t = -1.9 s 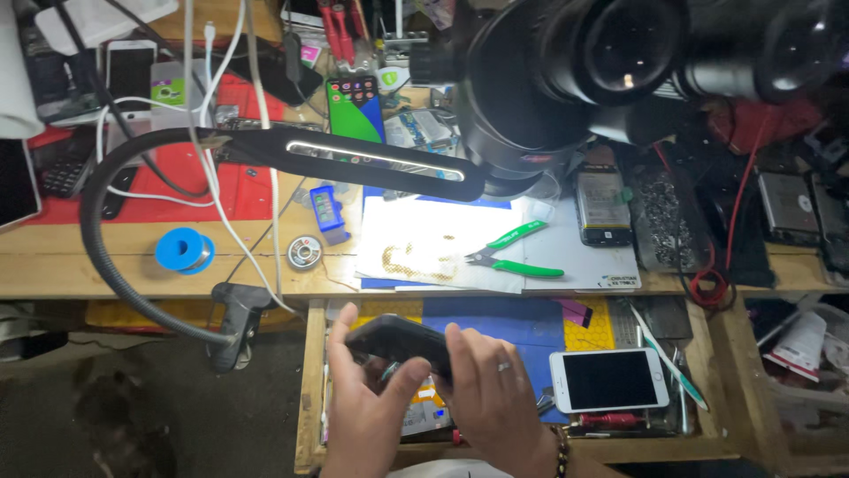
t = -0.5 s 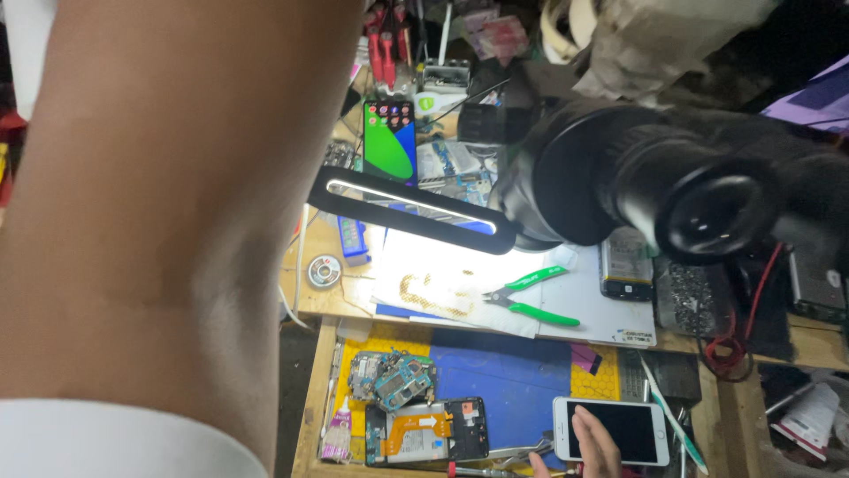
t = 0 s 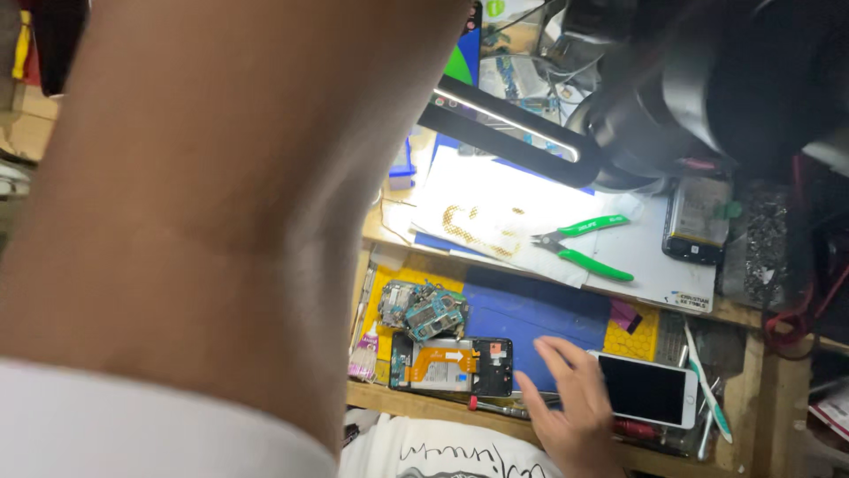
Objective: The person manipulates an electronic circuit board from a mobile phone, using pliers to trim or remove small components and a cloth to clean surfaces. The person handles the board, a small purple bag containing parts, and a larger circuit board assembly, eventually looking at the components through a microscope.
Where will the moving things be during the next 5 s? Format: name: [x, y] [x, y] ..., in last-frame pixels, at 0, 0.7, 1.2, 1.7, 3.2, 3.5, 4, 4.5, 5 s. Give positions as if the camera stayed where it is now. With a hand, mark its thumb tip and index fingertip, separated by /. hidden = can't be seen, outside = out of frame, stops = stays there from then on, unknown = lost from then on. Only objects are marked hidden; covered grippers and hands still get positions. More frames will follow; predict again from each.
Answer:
green-handled cutting pliers: [576, 246] [576, 246] [576, 246] [576, 246] [524, 308] [527, 301] [532, 296] [527, 297] [523, 298]
L-shaped phone logic board: hidden hidden hidden [409, 282] [479, 252] [479, 255] stops
blue circuit board: [435, 316] [436, 300] [427, 302] [430, 343] [442, 346] stops
left hand: [359, 54]/outside [384, 320]/[389, 295] [399, 315]/[405, 272] [405, 308]/[403, 257] [474, 252]/[461, 220] [472, 249]/[471, 233] [467, 254]/[468, 236] [469, 255]/[471, 238] [481, 269]/[477, 245]
right hand: [523, 377]/[542, 346] [454, 316]/[447, 283] [443, 321]/[433, 285] [442, 366]/[439, 326] [516, 328]/[537, 296] [519, 317]/[540, 279] [526, 316]/[547, 276] [523, 311]/[543, 277] [516, 310]/[537, 285]

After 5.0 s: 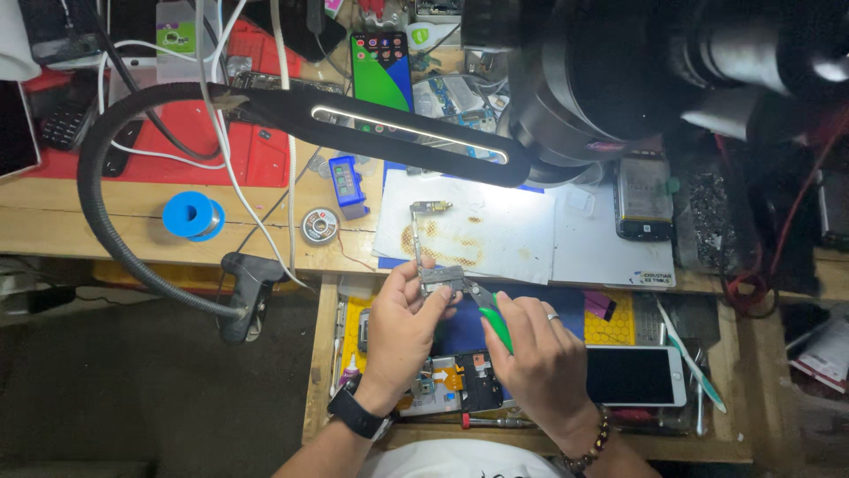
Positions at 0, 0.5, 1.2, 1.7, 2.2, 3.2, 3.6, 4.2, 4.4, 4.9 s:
green-handled cutting pliers: [491, 311] [501, 313] [500, 313] [498, 316] [512, 328] [543, 326] [530, 323] [525, 326] [521, 329] [511, 330]
L-shaped phone logic board: [442, 279] [446, 285] [449, 286] [449, 292] [455, 296] [459, 293] [459, 293] [469, 292] stops
left hand: [443, 287]/[436, 263] [452, 291]/[446, 274] [453, 291]/[446, 274] [456, 298]/[451, 279] [463, 302]/[461, 285] [457, 301]/[455, 270] [459, 303]/[459, 265] [464, 301]/[463, 263] [463, 294]/[468, 277] [462, 288]/[480, 280]
right hand: [486, 324]/[501, 294] [494, 326]/[511, 292] [496, 327]/[510, 294] [495, 331]/[507, 301] [502, 331]/[515, 311] [531, 342]/[535, 303] [522, 341]/[523, 303] [522, 343]/[521, 308] [518, 342]/[519, 308] [506, 341]/[515, 310]

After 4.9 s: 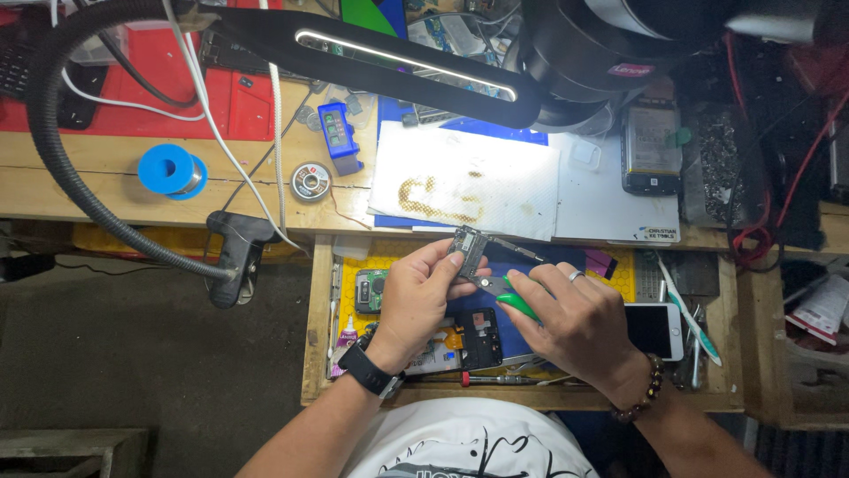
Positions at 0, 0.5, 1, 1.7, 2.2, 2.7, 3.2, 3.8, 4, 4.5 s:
green-handled cutting pliers: [511, 295] [520, 294] [512, 294] [517, 294] [521, 293] [521, 294] [519, 299] [522, 306] [527, 308] [526, 298]
L-shaped phone logic board: [468, 252] [472, 254] [464, 255] [463, 254] [463, 257] [467, 257] [473, 262] [476, 269] [478, 273] [466, 266]
left hand: [459, 254]/[477, 245] [461, 257]/[480, 246] [455, 257]/[470, 255] [457, 258]/[467, 252] [458, 261]/[460, 246] [461, 265]/[458, 247] [468, 267]/[472, 252] [471, 274]/[479, 268] [473, 276]/[481, 271] [460, 275]/[462, 254]
right hand: [504, 307]/[514, 275] [505, 307]/[514, 281] [506, 308]/[512, 275] [504, 311]/[515, 274] [511, 308]/[517, 272] [512, 312]/[516, 270] [511, 312]/[526, 281] [512, 319]/[521, 290] [515, 323]/[522, 293] [518, 315]/[528, 277]

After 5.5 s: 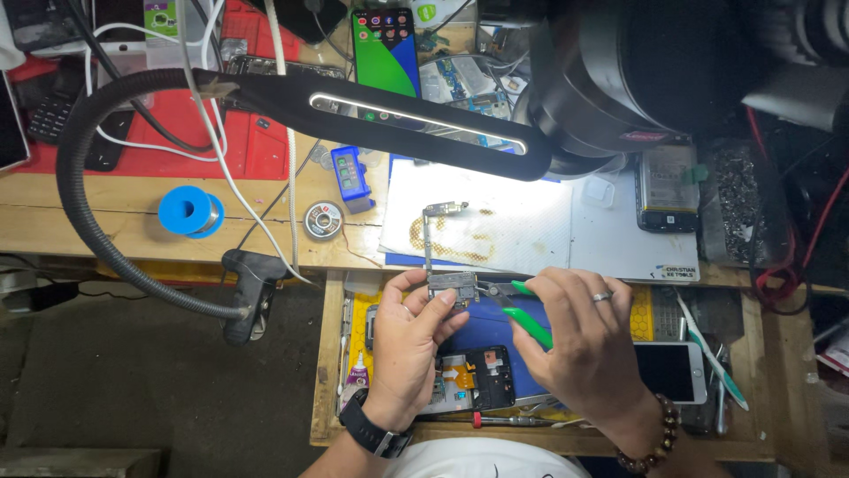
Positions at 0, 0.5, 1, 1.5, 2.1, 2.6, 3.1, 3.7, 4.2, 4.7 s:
green-handled cutting pliers: [520, 305] [519, 302] [508, 299] [514, 307] [510, 313] [528, 323] [528, 323] [528, 323] [528, 323] [518, 314]
round coin: hidden hidden hidden hidden hidden hidden [657, 319] [644, 342] [609, 248] [611, 250]
left hand: [447, 293]/[427, 272] [448, 293]/[432, 274] [455, 296]/[444, 276] [458, 297]/[453, 277] [458, 293]/[453, 272] [461, 291]/[456, 274] [462, 294]/[457, 277] [461, 296]/[455, 277] [455, 291]/[454, 273] [448, 292]/[446, 265]
right hand: [512, 326]/[530, 283] [511, 328]/[528, 283] [508, 320]/[520, 281] [509, 321]/[518, 287] [502, 322]/[524, 293] [584, 356]/[595, 345] [670, 326]/[677, 305] [644, 341]/[653, 331] [613, 243]/[614, 231] [517, 348]/[535, 326]

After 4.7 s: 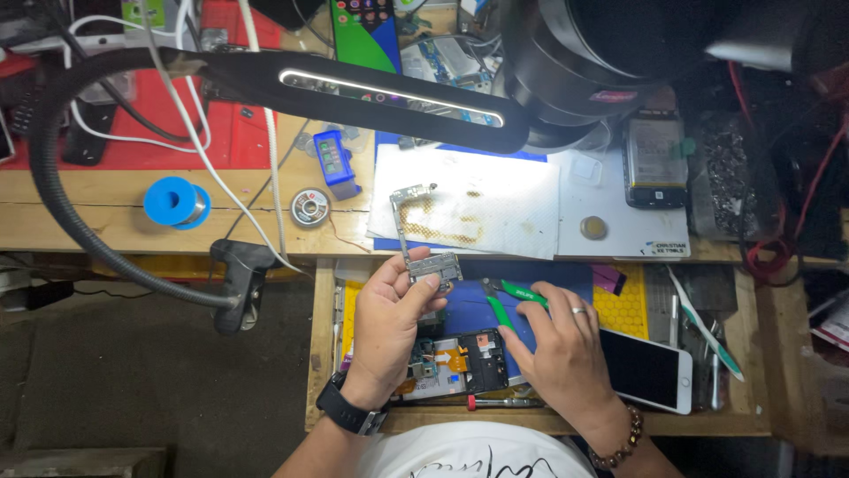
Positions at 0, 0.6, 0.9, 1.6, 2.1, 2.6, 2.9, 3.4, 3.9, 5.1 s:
green-handled cutting pliers: [507, 300] [520, 315] [512, 319] [502, 308] [500, 303] [504, 299] [506, 302] [504, 304] [501, 312] [473, 314]
L-shaped phone logic board: [434, 270] [428, 271] [432, 275] [433, 277] [434, 277] [439, 283] [443, 285] [444, 284] [445, 287] [441, 293]
left hand: [432, 279]/[430, 253] [430, 276]/[426, 249] [435, 280]/[431, 252] [439, 282]/[431, 261] [438, 284]/[432, 262] [445, 290]/[441, 269] [447, 291]/[443, 269] [449, 291]/[446, 271] [463, 288]/[464, 277] [464, 307]/[461, 291]
right hand: [505, 333]/[522, 311] [522, 343]/[534, 308] [502, 341]/[523, 306] [495, 331]/[513, 290] [497, 324]/[512, 285] [502, 320]/[510, 280] [504, 322]/[511, 281] [501, 321]/[510, 286] [497, 322]/[511, 293] [464, 324]/[477, 288]

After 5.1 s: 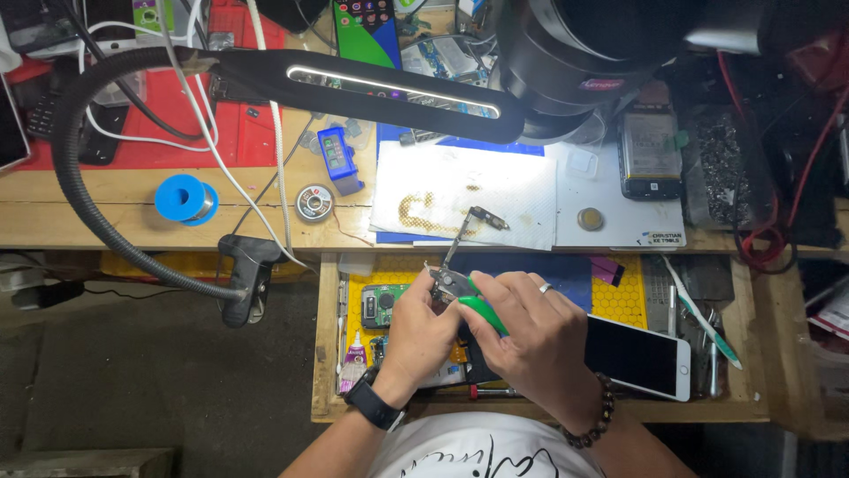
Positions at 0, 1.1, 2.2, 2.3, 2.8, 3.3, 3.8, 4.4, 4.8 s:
green-handled cutting pliers: [474, 303] [511, 300] [505, 303] [510, 303] [502, 303] [510, 325] [508, 325] [536, 318] [569, 320]
L-shaped phone logic board: [442, 283] [448, 313] [442, 297] [443, 296] [448, 301] [450, 311] [451, 317] [452, 318] [432, 297]
thin metal shield strip: hidden hidden [482, 272] [483, 275] [491, 275] [489, 287] [492, 299] [528, 279] [544, 293]
left hand: [465, 297]/[462, 281] [446, 328]/[463, 304] [450, 296]/[469, 294] [449, 297]/[470, 298] [451, 302]/[473, 309] [448, 310]/[470, 319] [453, 319]/[467, 331] [444, 313]/[465, 320] [434, 300]/[451, 308]
right hand: [464, 312]/[477, 275] [497, 323]/[496, 278] [493, 315]/[499, 289] [498, 313]/[500, 292] [510, 310]/[496, 307] [516, 312]/[499, 328] [512, 335]/[501, 329] [559, 316]/[525, 329] [556, 327]/[564, 305]

